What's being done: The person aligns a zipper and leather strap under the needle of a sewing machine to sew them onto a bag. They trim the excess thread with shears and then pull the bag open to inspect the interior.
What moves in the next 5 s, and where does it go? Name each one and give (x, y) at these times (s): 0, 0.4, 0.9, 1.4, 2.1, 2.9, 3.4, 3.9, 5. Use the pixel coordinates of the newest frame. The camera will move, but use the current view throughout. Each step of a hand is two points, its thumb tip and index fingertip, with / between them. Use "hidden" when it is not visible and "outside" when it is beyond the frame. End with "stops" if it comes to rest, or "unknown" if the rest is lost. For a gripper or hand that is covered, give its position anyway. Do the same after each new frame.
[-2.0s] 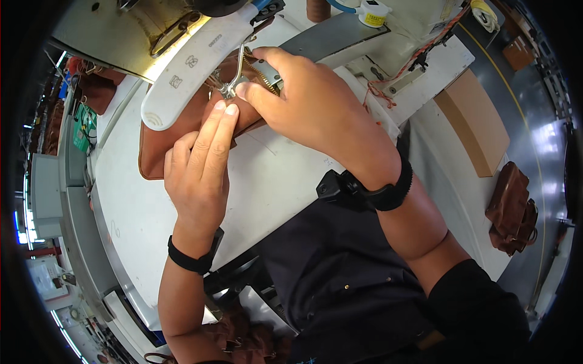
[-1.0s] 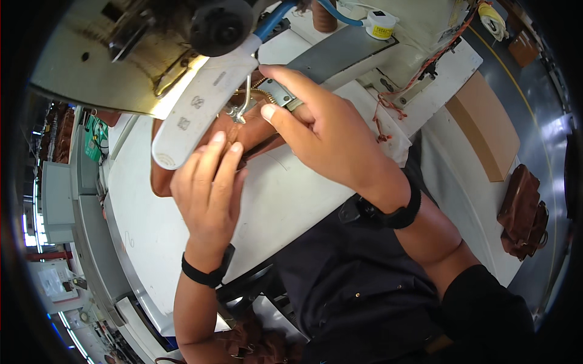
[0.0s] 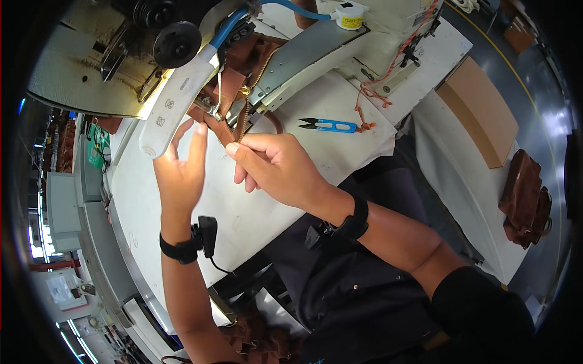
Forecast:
brown handbag with gold zipper: (228, 86) (226, 88) (217, 103) (216, 107) (218, 108) (218, 105) (223, 104) (222, 105) (180, 107)
left hand: (204, 131)/(191, 107) (244, 143)/(213, 120) (234, 144)/(216, 123) (224, 150)/(219, 129) (230, 148)/(228, 130) (226, 149)/(224, 129) (228, 151)/(224, 129) (228, 147)/(223, 125) (198, 129)/(199, 100)
right hand: (231, 151)/(238, 172) (241, 84)/(252, 75) (219, 88)/(229, 84) (229, 92)/(237, 73) (231, 92)/(234, 64) (227, 89)/(237, 66) (229, 90)/(238, 67) (229, 85)/(240, 68) (335, 133)/(323, 120)

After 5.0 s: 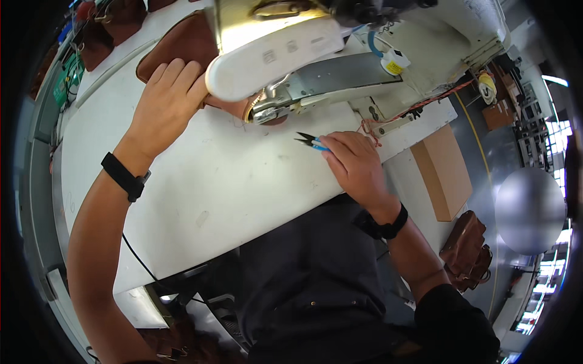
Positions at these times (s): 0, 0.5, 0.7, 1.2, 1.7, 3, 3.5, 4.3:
brown handbag with gold zipper: (189, 66) (122, 142) (119, 163) (120, 166) (145, 211) (154, 226) (153, 226) outside
blue thread snips: (317, 144) (252, 161) (211, 150) (219, 154) (301, 141) (315, 145) stops
left hand: (196, 99)/(214, 68) (129, 170)/(130, 133) (134, 189)/(129, 157) (135, 188)/(127, 157) (199, 272)/(176, 249) (206, 258)/(189, 233) (194, 258)/(183, 238) unknown
right hand: (330, 153)/(325, 138) (243, 162)/(246, 159) (203, 154)/(207, 156) (209, 155)/(213, 159) (312, 166)/(312, 145) (335, 242)/(332, 231) (328, 241)/(323, 230) (307, 287)/(304, 247)

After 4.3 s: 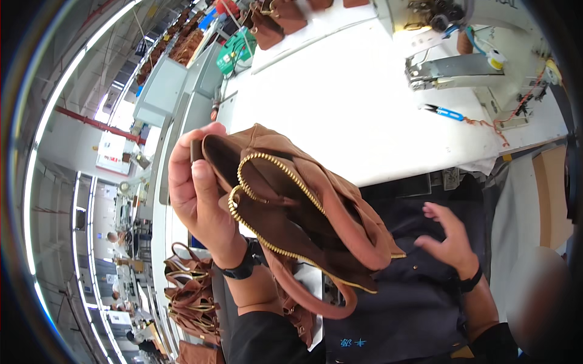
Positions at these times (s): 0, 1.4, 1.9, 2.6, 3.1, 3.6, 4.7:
brown handbag with gold zipper: (296, 205) (358, 150) (354, 141) (361, 136) (359, 136) (358, 150) (352, 209)
left hand: (192, 164)/(195, 133) (267, 163)/(279, 143) (256, 134)/(264, 121) (266, 109)/(273, 111) (275, 109)/(283, 118) (271, 145)/(269, 141) (283, 246)/(280, 205)
right hand: (418, 242)/(428, 204) (435, 159)/(445, 125) (420, 147)/(430, 114) (414, 94)/(408, 95) (426, 92)/(419, 93) (438, 116)/(432, 112) (462, 166)/(451, 158)

